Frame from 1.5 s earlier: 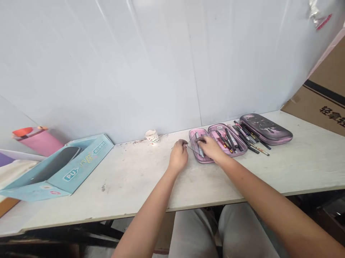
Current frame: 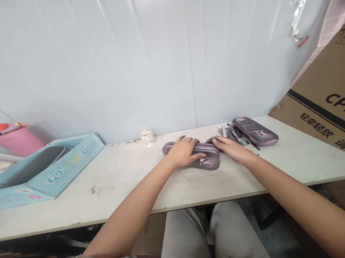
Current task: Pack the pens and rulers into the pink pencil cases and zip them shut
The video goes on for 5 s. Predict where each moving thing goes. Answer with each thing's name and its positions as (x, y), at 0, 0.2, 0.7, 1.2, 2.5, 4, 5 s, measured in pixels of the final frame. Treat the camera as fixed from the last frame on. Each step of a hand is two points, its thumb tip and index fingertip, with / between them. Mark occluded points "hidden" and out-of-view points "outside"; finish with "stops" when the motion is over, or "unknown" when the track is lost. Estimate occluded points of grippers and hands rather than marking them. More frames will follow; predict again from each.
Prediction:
pink and grey pencil case: (192, 155) (184, 151) (179, 152) (182, 153) (182, 157) (216, 132) (122, 173)
left hand: (205, 155)/(200, 143) (196, 147)/(189, 141) (188, 145)/(181, 141) (193, 147)/(185, 142) (187, 148)/(187, 148) (196, 117)/(205, 118) (113, 174)/(116, 168)
right hand: (212, 140)/(206, 142) (213, 149)/(208, 147) (198, 164)/(199, 158) (210, 158)/(210, 163) (192, 150)/(191, 145) (229, 122)/(229, 115) (126, 175)/(128, 176)

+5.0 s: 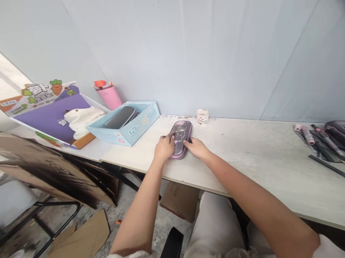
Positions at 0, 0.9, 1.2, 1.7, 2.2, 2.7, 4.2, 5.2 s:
pink and grey pencil case: (337, 131) outside (334, 136) (305, 133) (295, 120) (285, 104) (258, 119) (258, 121)
bunch of pens and rulers: (319, 141) (330, 133) (325, 129) (303, 126) (282, 126) (323, 133) stops
pink highlighter: hidden (319, 123) (319, 119) (293, 117) (262, 119) (263, 113) hidden hidden
left hand: (174, 136)/(174, 132) outside outside/(340, 130) (325, 152)/(305, 128) (290, 151)/(276, 129) (299, 132)/(287, 112) (271, 127)/(277, 116) (271, 127)/(279, 117)
right hand: (184, 141)/(183, 143) outside outside (336, 131)/(334, 124) unknown

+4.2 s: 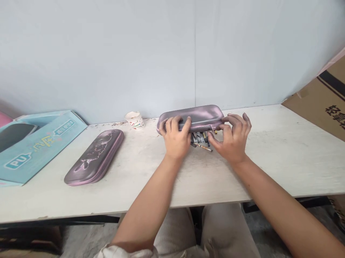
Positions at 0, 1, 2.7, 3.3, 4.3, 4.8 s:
pink and grey pencil case: (191, 119) (191, 121) (193, 108) (194, 111) (186, 117) (192, 117)
left hand: (188, 130)/(191, 119) (188, 130)/(193, 120) (197, 125)/(191, 121) (187, 118)/(194, 118) (190, 120)/(179, 118) (194, 125)/(185, 117)
right hand: (211, 133)/(217, 130) (216, 133)/(218, 131) (231, 126)/(232, 127) (211, 134)/(208, 130) (214, 133)/(214, 129) (215, 131)/(217, 127)

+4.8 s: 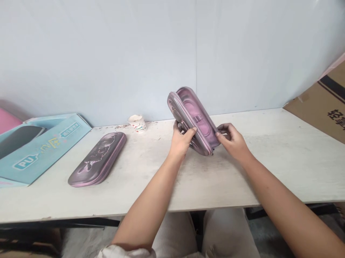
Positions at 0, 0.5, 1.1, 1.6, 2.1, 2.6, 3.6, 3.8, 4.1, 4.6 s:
pink and grey pencil case: (193, 120) (230, 122) (249, 133) (249, 135) (254, 136) (257, 138) stops
bunch of pens and rulers: (198, 135) (198, 135) (198, 135) (198, 135) (198, 135) (198, 135) (198, 135) (198, 135) (198, 135) (190, 135)
pink highlighter: hidden (178, 121) (178, 121) (178, 121) (175, 122) (185, 130) (162, 150) (165, 149) (169, 147) (175, 143)
black marker: hidden hidden (188, 143) (188, 143) (188, 143) hidden hidden hidden hidden (180, 142)
left hand: (195, 129)/(186, 121) (212, 128)/(200, 117) (253, 142)/(243, 128) (250, 142)/(243, 132) (176, 125)/(172, 125) (187, 131)/(190, 139) (157, 130)/(166, 137) (158, 132)/(164, 137) (164, 135)/(168, 136) (178, 144)/(179, 142)
right hand: (216, 135)/(217, 131) (266, 128)/(266, 122) (266, 135)/(263, 126) (259, 139)/(255, 134) (246, 130)/(243, 128) (186, 121)/(185, 124) (172, 138)/(172, 135) (174, 139)/(177, 135) (184, 146)/(186, 143) (190, 128)/(196, 121)

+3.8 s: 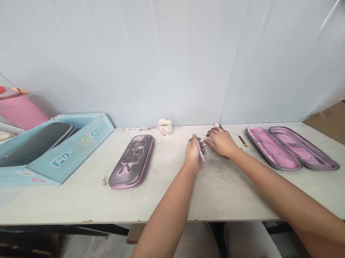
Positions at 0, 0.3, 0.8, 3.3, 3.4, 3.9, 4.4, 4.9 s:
bunch of pens and rulers: (220, 138) (220, 138) (227, 139) stops
pink highlighter: (201, 151) (203, 149) (212, 145) hidden (217, 143) (218, 143) (216, 142) (194, 144)
black marker: hidden hidden (220, 145) hidden hidden (190, 143) stops
left hand: (195, 134)/(200, 139) (200, 137)/(203, 139) (216, 147)/(215, 145) unknown
right hand: (206, 142)/(207, 138) (216, 149)/(217, 147) (233, 132)/(235, 126) (226, 137)/(223, 134) (224, 139)/(221, 136) (224, 141)/(222, 138) (226, 141)/(215, 138) (217, 148)/(208, 156)

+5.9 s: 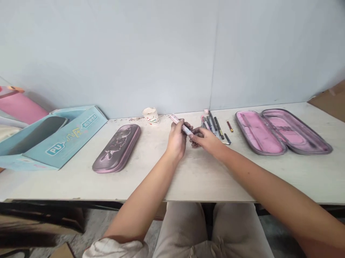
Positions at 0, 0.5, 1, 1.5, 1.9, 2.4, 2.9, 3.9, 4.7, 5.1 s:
pink and grey pencil case: (281, 132) (278, 121) (275, 122) (282, 130) (282, 130) (282, 130) (272, 122) (282, 131) stops
pink highlighter: (183, 126) (289, 110) (305, 119) (303, 130) stops
black marker: (173, 132) (173, 132) (173, 132) (173, 132) (180, 128) (255, 126) (295, 125) (296, 131) stops
pink and white pen: (206, 124) (206, 124) (206, 124) (206, 124) (206, 124) (206, 124) (206, 124) hidden (199, 126) (206, 126)
left hand: (184, 119)/(184, 121) (299, 130)/(290, 127) (299, 137)/(285, 125) (217, 129)/(213, 122) (180, 133)/(178, 135) (261, 131)/(259, 133) (298, 136)/(289, 128) unknown
right hand: (188, 136)/(191, 135) (292, 121)/(289, 123) (308, 128)/(305, 124) (313, 133)/(312, 128) (235, 131)/(233, 129) (263, 119)/(262, 119) (298, 126)/(300, 124) (236, 115)/(236, 108) (219, 124)/(217, 125) (217, 126)/(219, 127)

